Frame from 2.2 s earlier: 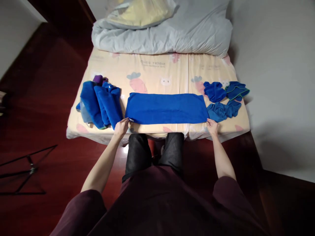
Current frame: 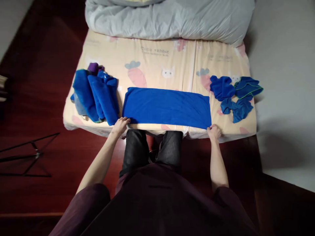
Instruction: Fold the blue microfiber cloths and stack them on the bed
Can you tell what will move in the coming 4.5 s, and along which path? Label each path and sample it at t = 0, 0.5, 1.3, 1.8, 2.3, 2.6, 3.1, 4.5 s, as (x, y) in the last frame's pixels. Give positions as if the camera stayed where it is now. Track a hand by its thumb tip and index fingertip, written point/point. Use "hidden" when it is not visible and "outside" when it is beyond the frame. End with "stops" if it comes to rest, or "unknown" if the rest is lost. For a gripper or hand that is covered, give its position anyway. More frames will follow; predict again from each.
left hand: (126, 123)/(131, 123) (154, 109)/(156, 103) (153, 111)/(154, 102) (142, 96)/(144, 94) (132, 84)/(132, 84) (149, 98)/(146, 92) stops
right hand: (209, 129)/(209, 128) (164, 111)/(163, 102) (199, 105)/(202, 100) (199, 106)/(201, 100) (198, 106)/(201, 99) (198, 106)/(201, 99) (209, 96)/(208, 96) (203, 99)/(202, 94)

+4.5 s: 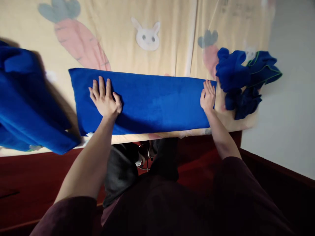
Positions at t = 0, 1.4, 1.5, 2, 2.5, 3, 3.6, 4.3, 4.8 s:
left hand: (118, 94)/(110, 79) (92, 79)/(80, 66) (88, 78)/(77, 64) (92, 108)/(81, 95) (101, 135)/(88, 123) (133, 163)/(134, 154) (167, 150)/(167, 145) (159, 132)/(160, 131) (159, 130)/(161, 126)
right hand: (205, 89)/(204, 81) (204, 89)/(205, 81) (204, 89)/(205, 81) (206, 89)/(207, 79) (203, 123)/(206, 114) (207, 131)/(209, 123) (190, 125)/(185, 121) (158, 90)/(154, 89) (160, 78)/(156, 76)

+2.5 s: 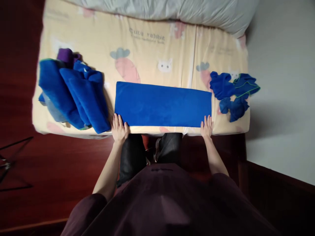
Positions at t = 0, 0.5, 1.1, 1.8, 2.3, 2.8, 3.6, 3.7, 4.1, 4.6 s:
long bright blue microfiber cloth: (164, 106) (164, 106) (164, 106) (164, 106) (166, 107) (166, 107) (167, 107) (168, 107) (171, 104) (174, 96)
left hand: (127, 123)/(119, 115) (144, 153)/(146, 146) (173, 141)/(173, 137) (167, 127)/(168, 126) (168, 125)/(169, 123) (167, 127)/(168, 124) (167, 127)/(168, 125) (167, 128)/(168, 127) (165, 128)/(167, 128) (133, 94)/(133, 95)
right hand: (202, 122)/(205, 115) (207, 130)/(208, 124) (192, 119)/(188, 117) (168, 96)/(166, 95) (170, 89)/(168, 87) (170, 83)/(168, 82) (170, 86)/(168, 84) (172, 84)/(169, 81) (179, 77)/(177, 75) (222, 45)/(217, 46)

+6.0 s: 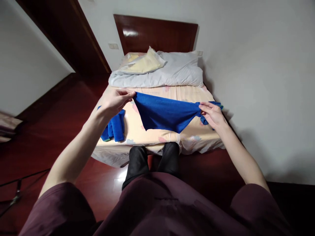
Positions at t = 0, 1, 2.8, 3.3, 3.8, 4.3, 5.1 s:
long bright blue microfiber cloth: (166, 113) (153, 102) (158, 128) stops
right hand: (198, 106)/(200, 103) (176, 107)/(178, 106) (172, 141)/(175, 141) (170, 131)/(174, 131) (168, 116)/(171, 117) stops

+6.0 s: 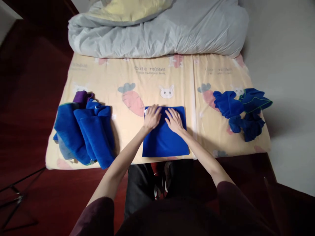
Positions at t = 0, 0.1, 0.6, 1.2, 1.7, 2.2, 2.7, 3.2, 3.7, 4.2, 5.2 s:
left hand: (157, 114)/(158, 108) (158, 120)/(158, 112) (160, 124)/(158, 115) (153, 151)/(151, 139) (142, 166)/(144, 156) (145, 158)/(144, 152) (146, 154)/(145, 152) (146, 153)/(144, 155) (145, 156)/(144, 157) (147, 158)/(145, 153) (144, 150)/(145, 147)
right hand: (169, 118)/(169, 110) (171, 119)/(171, 111) (173, 124)/(175, 115) (177, 144)/(179, 135) (186, 171)/(184, 162) (188, 162)/(188, 156) (188, 154)/(188, 152) (187, 153)/(187, 155) (188, 155)/(189, 157) (186, 158)/(186, 153) (185, 149)/(187, 148)

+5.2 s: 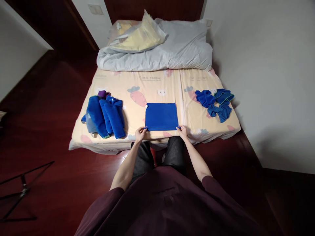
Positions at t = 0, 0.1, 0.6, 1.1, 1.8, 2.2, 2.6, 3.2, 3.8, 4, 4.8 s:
left hand: (146, 129)/(146, 128) (146, 129)/(146, 128) (145, 130)/(146, 129) (145, 131)/(146, 132) (145, 131)/(146, 133) (145, 130)/(145, 132) (145, 130)/(145, 132) (146, 130)/(145, 132) (146, 131)/(146, 131) (147, 131)/(148, 129) (149, 136)/(155, 130)
right hand: (176, 127)/(178, 127) (176, 127)/(178, 127) (177, 128)/(177, 128) (176, 127)/(178, 131) (177, 128)/(178, 128) (177, 128)/(177, 128) (176, 127)/(178, 130) (177, 128)/(179, 129) (176, 128)/(178, 129) (177, 129)/(176, 126) (176, 132)/(170, 129)

